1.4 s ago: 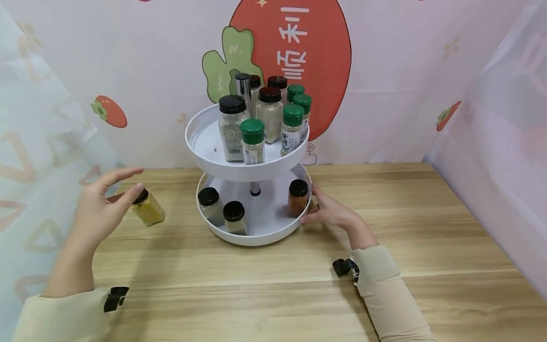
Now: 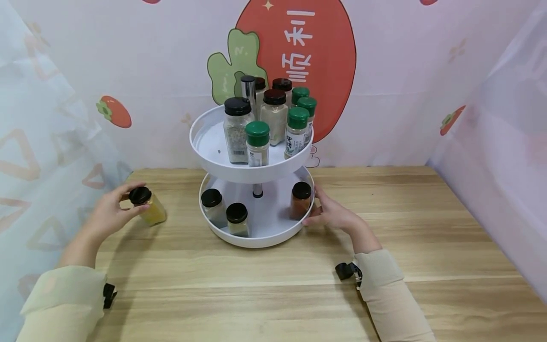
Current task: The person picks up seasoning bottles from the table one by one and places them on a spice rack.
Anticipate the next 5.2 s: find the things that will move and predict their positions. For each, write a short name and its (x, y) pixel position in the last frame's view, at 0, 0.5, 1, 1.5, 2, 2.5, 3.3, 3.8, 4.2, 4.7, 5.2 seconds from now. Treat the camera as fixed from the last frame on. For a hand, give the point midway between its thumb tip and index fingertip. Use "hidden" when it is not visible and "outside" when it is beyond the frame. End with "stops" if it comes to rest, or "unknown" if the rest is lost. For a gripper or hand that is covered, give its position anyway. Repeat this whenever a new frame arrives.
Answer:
black-capped yellow seasoning bottle: (149, 206) (149, 207) (149, 209) (148, 211) (158, 216) (174, 219) (200, 230) (232, 232) (253, 226) (268, 216) (272, 214)
left hand: (141, 194) (141, 197) (142, 199) (142, 203) (153, 209) (168, 213) (195, 228) (226, 230) (248, 222) (267, 212) (272, 208)

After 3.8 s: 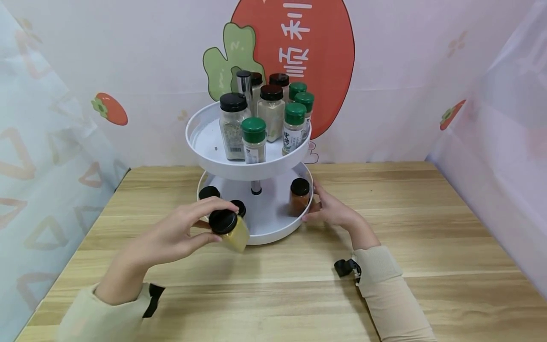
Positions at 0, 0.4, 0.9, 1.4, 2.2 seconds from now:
black-capped yellow seasoning bottle: (230, 230) (251, 224) (266, 214) (270, 211) (273, 216)
left hand: (224, 228) (246, 220) (265, 209) (270, 206) (275, 214)

